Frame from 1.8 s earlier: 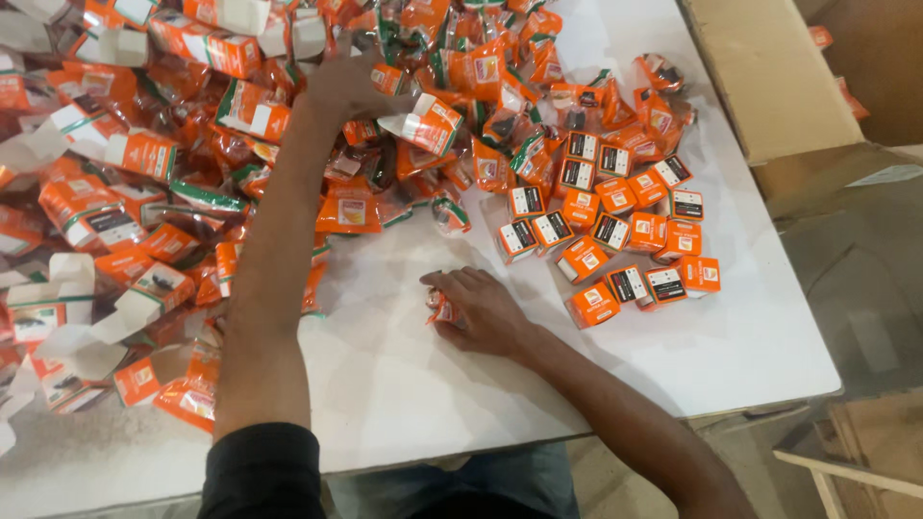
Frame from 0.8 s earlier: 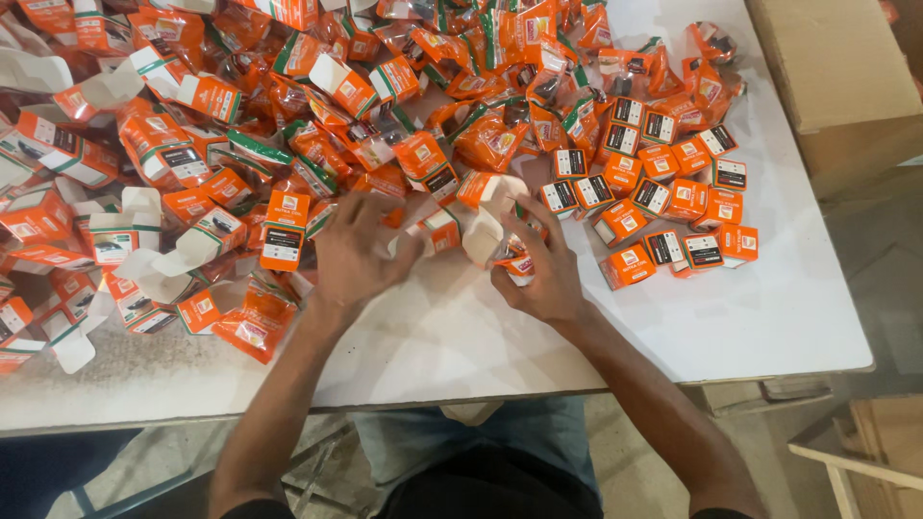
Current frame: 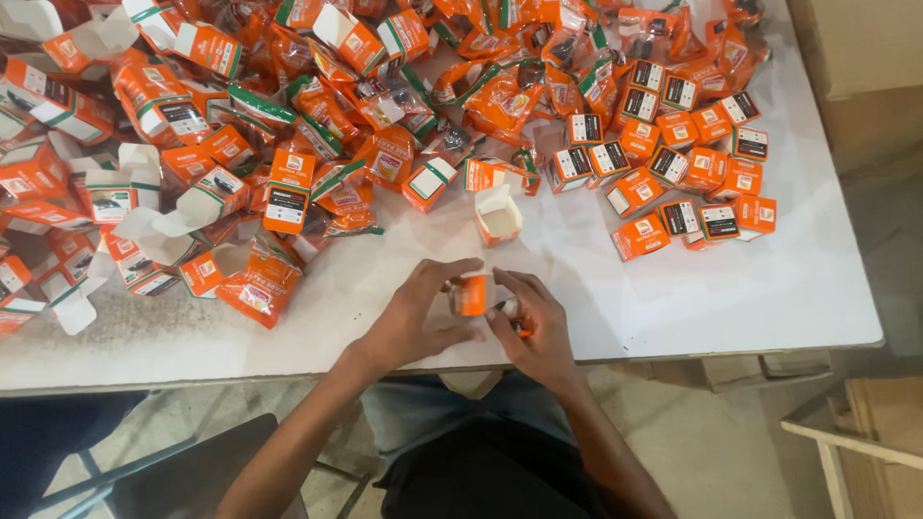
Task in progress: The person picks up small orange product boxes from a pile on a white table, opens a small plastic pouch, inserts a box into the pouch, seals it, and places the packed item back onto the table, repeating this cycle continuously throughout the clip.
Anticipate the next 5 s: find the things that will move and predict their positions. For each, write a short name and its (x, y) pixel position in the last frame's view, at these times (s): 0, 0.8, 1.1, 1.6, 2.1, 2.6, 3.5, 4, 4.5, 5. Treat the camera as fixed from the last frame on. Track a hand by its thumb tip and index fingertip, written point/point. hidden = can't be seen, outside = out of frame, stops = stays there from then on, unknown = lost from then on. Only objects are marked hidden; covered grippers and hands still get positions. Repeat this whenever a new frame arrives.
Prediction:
small orange product box: (469, 294) (489, 282) (493, 286) (495, 294) (491, 287) (495, 283) (486, 303) (480, 298) (486, 311) (597, 244)
orange and clear plastic pouch: (516, 319) (533, 311) (508, 301) (502, 293) (495, 286) (493, 289) hidden hidden hidden hidden
left hand: (481, 336)/(477, 266) (488, 309)/(472, 249) (493, 320)/(485, 258) (500, 321)/(490, 264) (486, 321)/(480, 260) (480, 314)/(474, 273) (474, 323)/(470, 305) (473, 328)/(477, 308) (475, 342)/(478, 326) (506, 254)/(482, 188)
right hand: (489, 316)/(493, 270) (524, 319)/(542, 271) (508, 304)/(514, 268) (498, 297)/(507, 279) (482, 315)/(495, 279) (493, 321)/(512, 263) (490, 327)/(510, 318) (490, 320)/(483, 301) (497, 338)/(488, 325) (577, 270)/(586, 239)

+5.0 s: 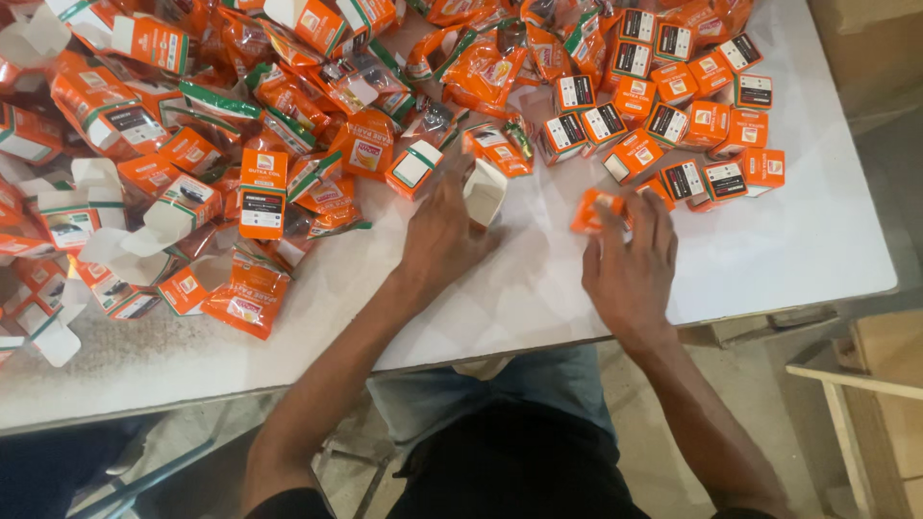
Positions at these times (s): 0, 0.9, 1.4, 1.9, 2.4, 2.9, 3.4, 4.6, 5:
small orange product box: (597, 213) (607, 191) stops
small orange product box: (483, 193) (486, 258) (497, 256) (495, 260) (495, 246) (502, 245) (497, 243) (464, 221) (470, 216)
orange and clear plastic pouch: (518, 138) (544, 246) (501, 265) (494, 264) (487, 254) hidden hidden hidden hidden
left hand: (502, 233)/(470, 166) (512, 286)/(484, 243) (513, 292)/(490, 246) (505, 294)/(500, 234) (495, 278)/(477, 227) (497, 287)/(493, 241) (493, 285)/(495, 254) (482, 247)/(482, 226) (469, 253)/(477, 237)
right hand: (578, 243)/(586, 210) (549, 251)/(563, 220) (486, 295)/(514, 244) (499, 268)/(504, 257) (479, 308)/(497, 246) (510, 287)/(508, 251) (506, 285)/(501, 253) (502, 236)/(495, 222) (493, 252)/(492, 235)

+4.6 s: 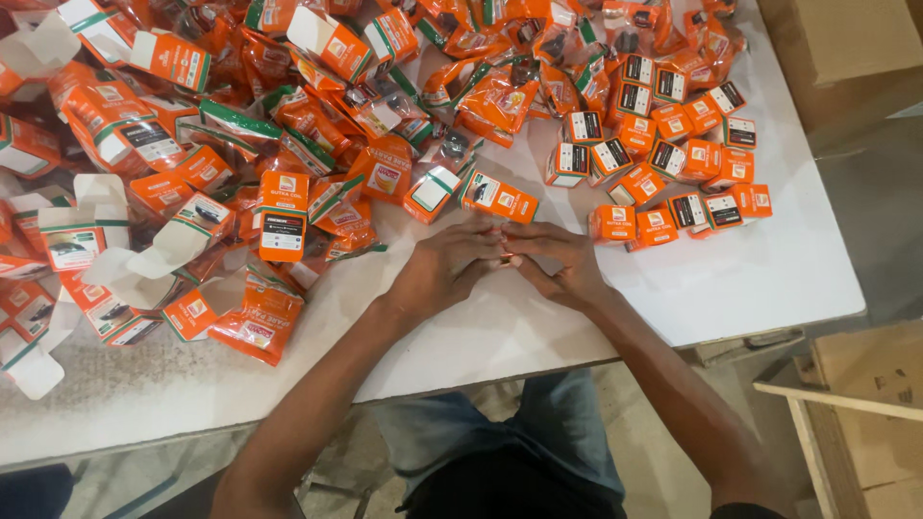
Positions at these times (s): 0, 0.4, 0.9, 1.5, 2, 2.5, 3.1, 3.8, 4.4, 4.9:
small orange product box: (503, 247) (501, 245) (586, 197) (604, 214) stops
small orange product box: (500, 199) (500, 199) (487, 220) (476, 275) (495, 277) (500, 282) (497, 276) (495, 286) (500, 284) (495, 269)
orange and clear plastic pouch: (495, 107) (495, 107) (495, 107) (563, 187) (510, 295) (512, 297) (502, 289) (494, 296) (507, 290) (502, 273)
left hand: (496, 271)/(499, 251) (483, 277)/(494, 261) (474, 244)/(483, 201) (488, 306)/(453, 250) (502, 316)/(490, 261) (506, 318)/(486, 257) (506, 315)/(478, 254) (505, 319)/(491, 268) (503, 314)/(487, 265) (495, 282)/(476, 270)
right hand: (515, 261)/(508, 247) (506, 277)/(507, 260) (550, 219)/(559, 178) (545, 195)/(571, 155) (503, 303)/(510, 280) (537, 337)/(514, 292) (500, 308)/(502, 274) (497, 297)/(500, 288) (493, 344)/(505, 296) (513, 311)/(525, 266)

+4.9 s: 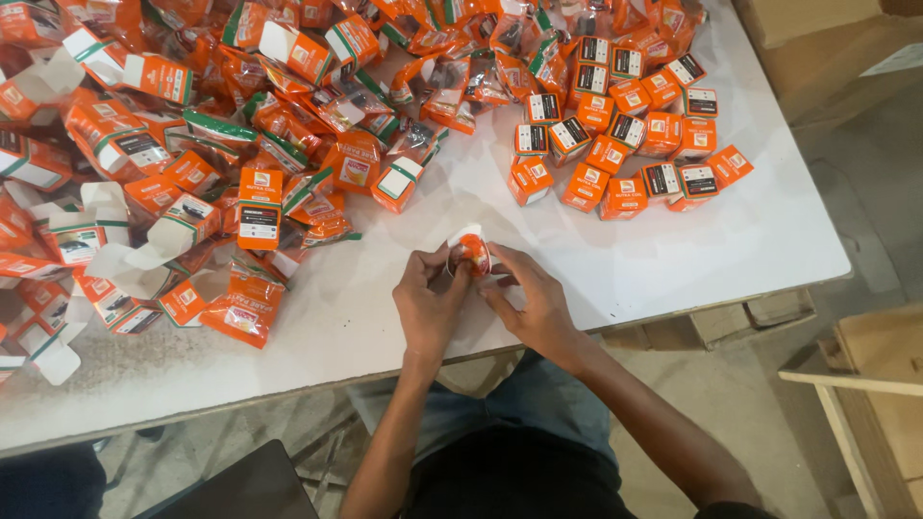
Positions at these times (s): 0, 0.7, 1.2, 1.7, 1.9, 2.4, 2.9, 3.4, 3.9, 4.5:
small orange product box: (469, 252) (465, 244) (465, 245) (463, 240) (469, 256) (468, 249) (470, 250) (506, 199) (517, 204) (517, 204)
small orange product box: (395, 182) (395, 182) (395, 182) (395, 182) (395, 182) (395, 182) (395, 182) (404, 176) (398, 300) (408, 278)
orange and clear plastic pouch: (415, 141) (415, 141) (415, 141) (415, 141) (415, 141) (415, 141) (415, 141) (415, 141) (396, 183) (487, 243)
left hand: (466, 263)/(449, 254) (465, 279)/(460, 242) (470, 278)/(456, 241) (461, 276)/(463, 256) (460, 279)/(458, 270) (472, 279)/(467, 267) (464, 284)/(464, 278) (417, 206)/(405, 159) (422, 313)/(398, 276) (424, 306)/(420, 280)
right hand: (485, 291)/(491, 245) (484, 280)/(476, 242) (476, 282)/(469, 240) (483, 280)/(470, 250) (488, 276)/(490, 269) (484, 273)/(474, 252) (491, 282)/(482, 269) (502, 219)/(491, 192) (414, 191)/(406, 174) (489, 248)/(493, 232)

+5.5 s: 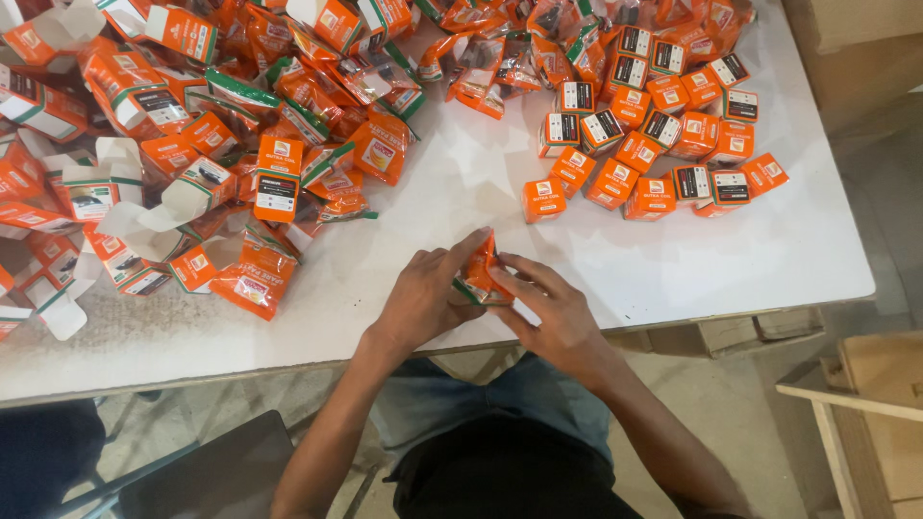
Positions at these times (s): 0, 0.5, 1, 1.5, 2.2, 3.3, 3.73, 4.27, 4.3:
small orange product box: (473, 288) (475, 285) (483, 279) (479, 274) (475, 261) (479, 272) (473, 267) (473, 274) (473, 275)
left hand: (484, 311)/(481, 228) (495, 311)/(477, 217) (490, 307)/(486, 228) (485, 309)/(466, 236) (473, 295)/(474, 254) (472, 291)/(481, 273) (474, 285)/(472, 264) (475, 298)/(470, 282) (473, 298)/(470, 283)
right hand: (495, 314)/(492, 266) (520, 313)/(493, 273) (499, 283)/(492, 278) (473, 321)/(485, 273) (487, 302)/(490, 255) (496, 301)/(505, 281) (491, 279)/(483, 263) (491, 289)/(483, 272) (491, 292)/(482, 276)

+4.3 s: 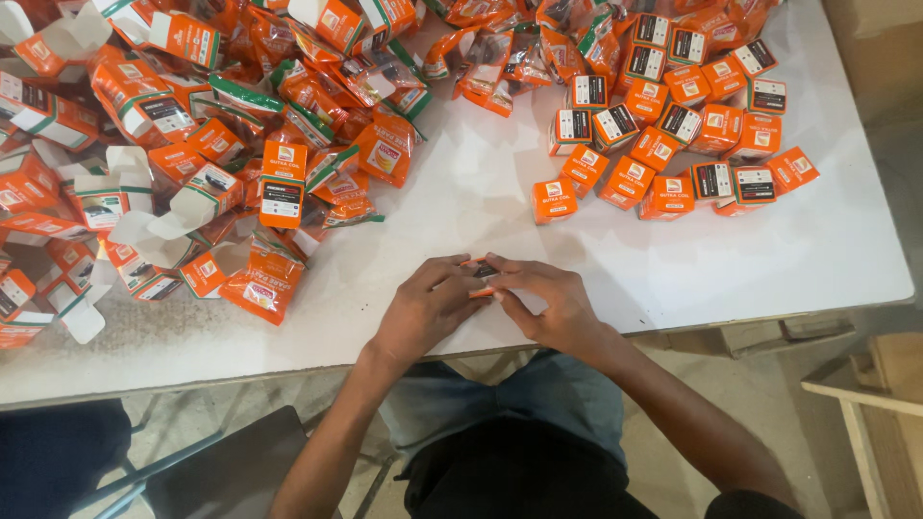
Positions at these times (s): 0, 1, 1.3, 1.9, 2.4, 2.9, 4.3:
small orange product box: (482, 277) (516, 185) stops
small orange product box: (283, 183) (323, 187) (439, 225) (482, 244) (493, 249) (493, 247) (486, 237)
orange and clear plastic pouch: (385, 148) (384, 194) (519, 233) (587, 263) (561, 261) (510, 232) (488, 250)
left hand: (482, 302)/(479, 286) (339, 218)/(315, 168) (459, 239)/(436, 183) (512, 277)/(490, 221) (518, 276)/(503, 220) (510, 276)/(497, 204) (508, 269)/(483, 209)
right hand: (501, 296)/(491, 279) (412, 209)/(402, 184) (532, 240)/(523, 211) (594, 247)/(591, 225) (609, 252)/(582, 224) (508, 257)/(532, 233) (492, 273)/(492, 224)

